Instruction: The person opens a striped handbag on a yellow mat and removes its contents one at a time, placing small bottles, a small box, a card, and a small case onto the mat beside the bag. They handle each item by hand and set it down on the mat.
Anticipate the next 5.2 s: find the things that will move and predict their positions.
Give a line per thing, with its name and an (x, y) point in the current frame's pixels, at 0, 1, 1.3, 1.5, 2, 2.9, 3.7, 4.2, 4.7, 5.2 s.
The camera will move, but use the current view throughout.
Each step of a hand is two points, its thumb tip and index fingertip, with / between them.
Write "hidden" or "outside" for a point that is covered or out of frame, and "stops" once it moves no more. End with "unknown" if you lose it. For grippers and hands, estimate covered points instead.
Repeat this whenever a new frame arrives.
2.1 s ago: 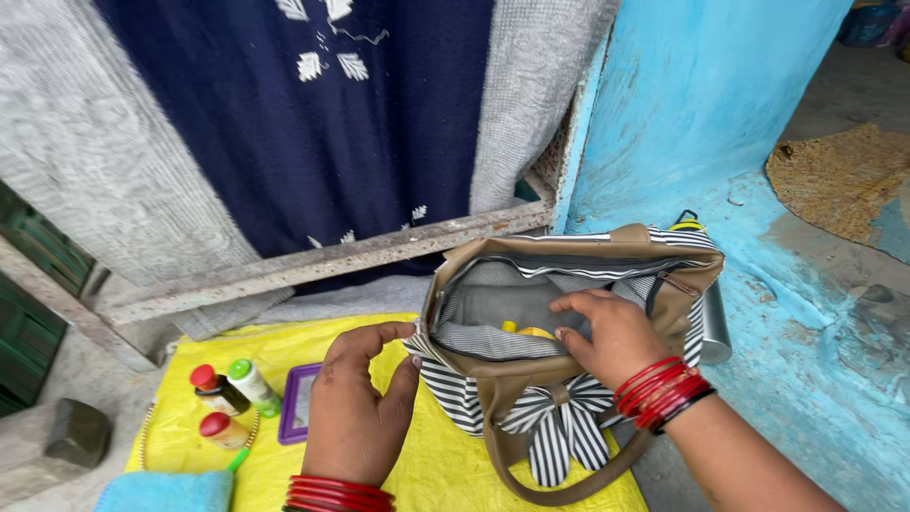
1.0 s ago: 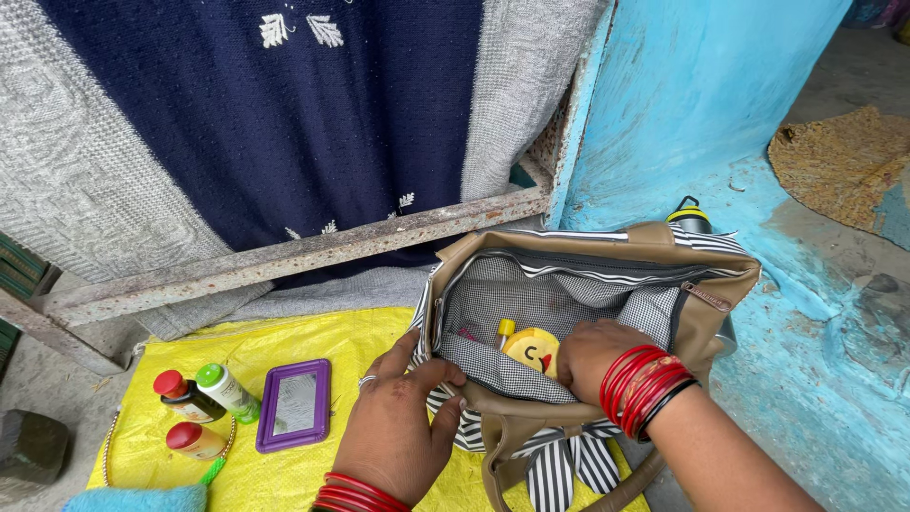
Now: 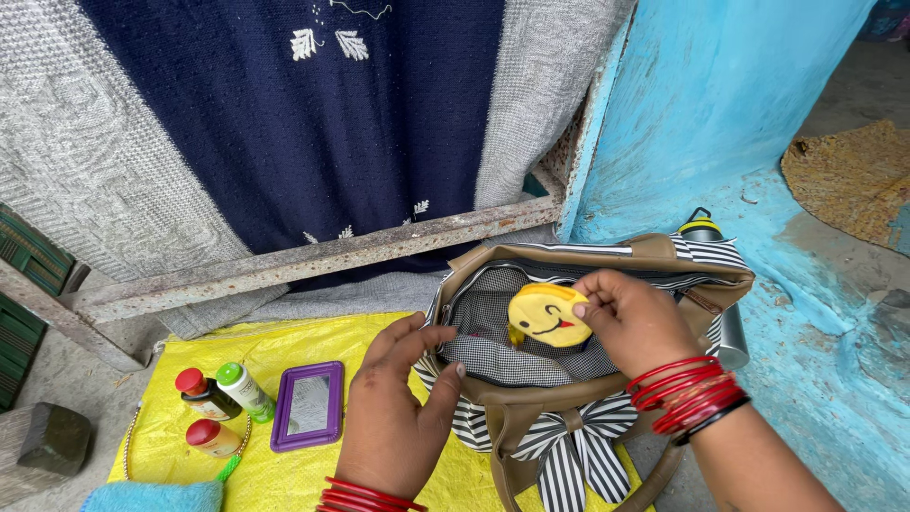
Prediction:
yellow smiley coin pouch: (550, 314) (481, 360) (483, 358) (463, 356) (354, 351) (302, 477) (295, 485) stops
left hand: (458, 370)/(453, 327) (465, 365)/(463, 348) (451, 353)/(456, 337) (433, 355)/(434, 341) (326, 346)/(320, 321) (264, 453)/(264, 430) (338, 448)/(313, 419) (492, 392)/(486, 351) (535, 481)/(521, 406) (537, 492)/(519, 452)
right hand: (578, 309)/(580, 298) (512, 349)/(503, 316) (511, 344)/(502, 328) (520, 344)/(516, 300) (544, 324)/(545, 280) (555, 318)/(559, 278) (559, 336)/(553, 320) (543, 334)/(534, 320) (545, 422)/(563, 433) (527, 380)/(520, 336)

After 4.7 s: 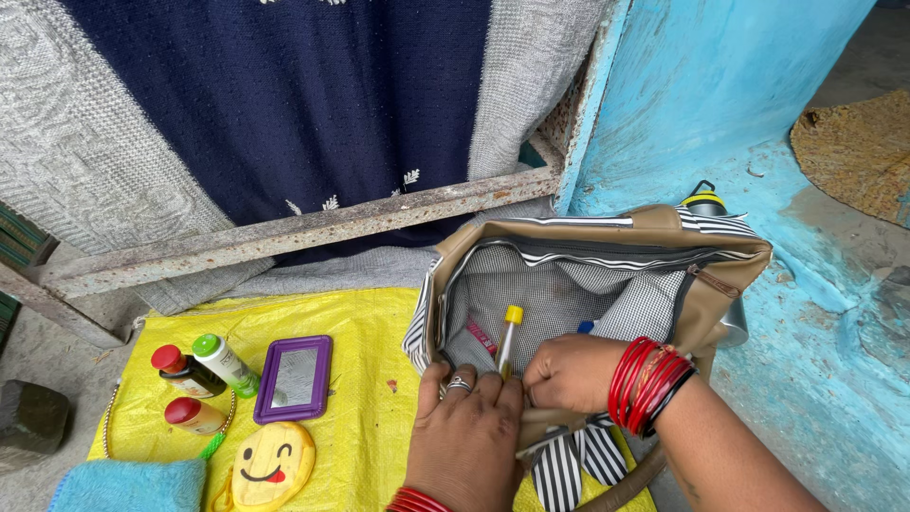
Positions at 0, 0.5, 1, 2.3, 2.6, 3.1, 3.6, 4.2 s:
slim yellow-capped bottle: (508, 343) (508, 343) (513, 328) (487, 276) (489, 301) (456, 315) (194, 316) (55, 386)
left hand: (521, 458)/(509, 382) (523, 469)/(506, 429) (528, 459)/(505, 394) (464, 335)/(457, 300) (495, 356)/(490, 328) (479, 349)/(476, 316) (271, 325)/(265, 297) (119, 372)/(90, 345)
right hand: (534, 398)/(552, 409) (517, 355)/(511, 310) (527, 318)/(520, 311) (556, 271)/(541, 243) (543, 275)/(521, 247) (539, 271)/(518, 247) (520, 299)/(500, 267) (444, 385)/(434, 340)

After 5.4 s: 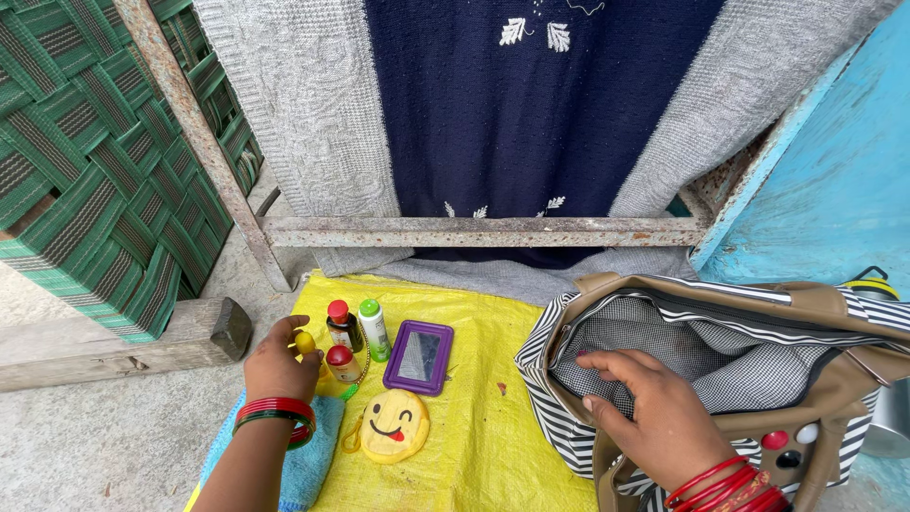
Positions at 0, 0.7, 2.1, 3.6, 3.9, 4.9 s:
slim yellow-capped bottle: (309, 351) (319, 377) stops
small pink box: (604, 368) (604, 368) (604, 368) hidden hidden (621, 350)
left hand: (318, 354)/(305, 322) (313, 403)/(286, 374) (331, 325)/(293, 305) (599, 381)/(589, 355) (598, 405)/(591, 356) (638, 379)/(606, 323)
right hand: (579, 399)/(579, 357) (581, 400)/(580, 356) (613, 380)/(616, 342) (659, 398)/(661, 381) (656, 400)/(657, 375) (654, 380)/(634, 345)

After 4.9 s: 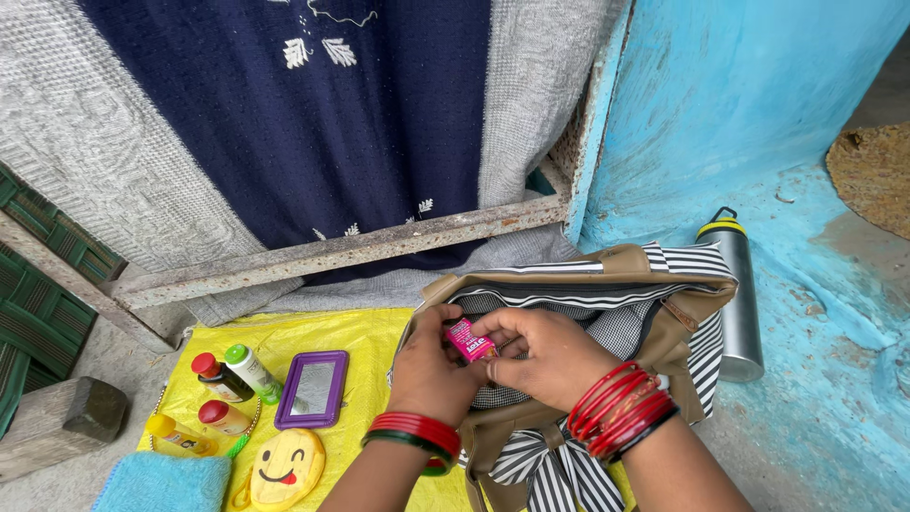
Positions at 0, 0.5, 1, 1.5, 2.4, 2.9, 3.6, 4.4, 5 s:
small pink box: (471, 341) (387, 377) (370, 406) (394, 425) (347, 417) (333, 380) (251, 410) (259, 414) (253, 420)
left hand: (489, 366)/(458, 317) (387, 372)/(380, 364) (337, 426)/(349, 408) (381, 470)/(379, 413) (302, 436)/(304, 375) (149, 357)/(151, 331) (120, 350)/(118, 321) (131, 348)/(131, 322) (137, 349)/(138, 324)
right hand: (488, 368)/(473, 335) (394, 424)/(394, 357) (378, 429)/(376, 383) (414, 421)/(405, 397) (378, 428)/(384, 402) (337, 392)/(352, 364) (243, 425)/(248, 394) (245, 427)/(255, 409) (231, 440)/(250, 415)

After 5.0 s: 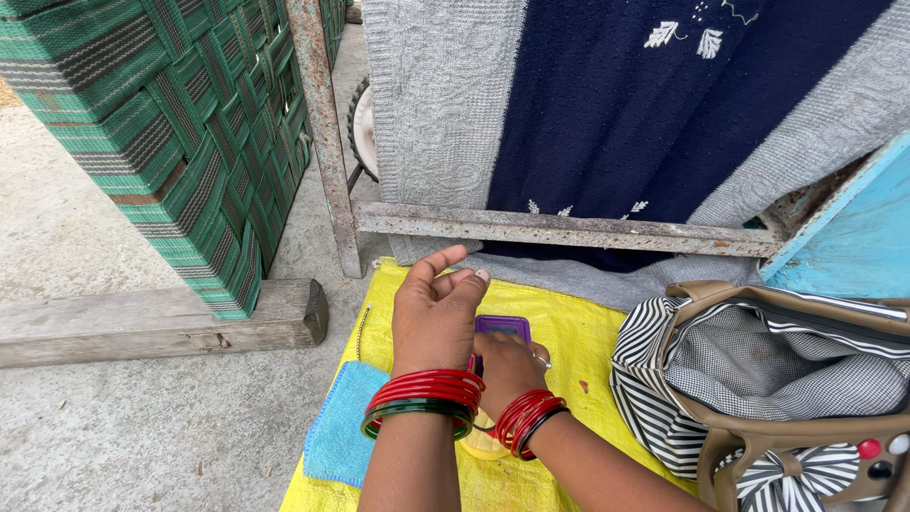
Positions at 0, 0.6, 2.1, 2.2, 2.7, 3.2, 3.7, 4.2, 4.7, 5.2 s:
striped handbag with brown trim: (775, 401) (775, 401) (775, 401) (775, 401) (775, 401) (775, 401) (790, 417) stops
left hand: (482, 274)/(465, 251) (481, 277)/(466, 253) (494, 293)/(480, 270) (498, 298)/(486, 277) (554, 348)/(543, 319) (686, 363)/(684, 346) (705, 406)/(680, 353) (698, 424)/(686, 360) (696, 439)/(690, 359) (693, 440)/(687, 364)
right hand: (460, 376)/(473, 359) (469, 449)/(475, 407) (515, 401)/(534, 338) (530, 391)/(550, 326) (659, 403)/(680, 325) (799, 392)/(805, 358) (764, 394)/(745, 368) (767, 449)/(729, 453) (734, 438)/(698, 405) (724, 436)/(695, 414)

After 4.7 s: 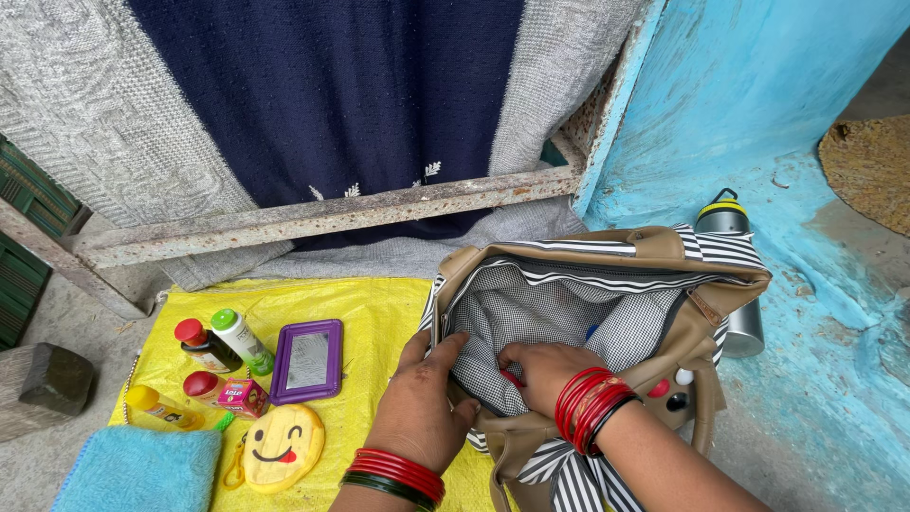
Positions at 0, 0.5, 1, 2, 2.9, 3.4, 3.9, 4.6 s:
red bottle with white cap: (512, 378) (512, 379) (508, 377) (507, 379) (538, 333) (539, 295) (502, 279) (415, 329)
left hand: (471, 413)/(461, 328) (469, 415)/(462, 333) (468, 414)/(459, 331) (466, 417)/(459, 333) (461, 404)/(449, 323) (460, 400)/(444, 320) (447, 320)/(433, 291) (431, 341)/(418, 304)
right hand: (529, 392)/(502, 365) (524, 391)/(505, 373) (514, 385)/(504, 378) (511, 387)/(507, 383) (550, 327)/(554, 325) (569, 280)/(558, 294) (524, 301)/(508, 281) (462, 356)/(457, 312)

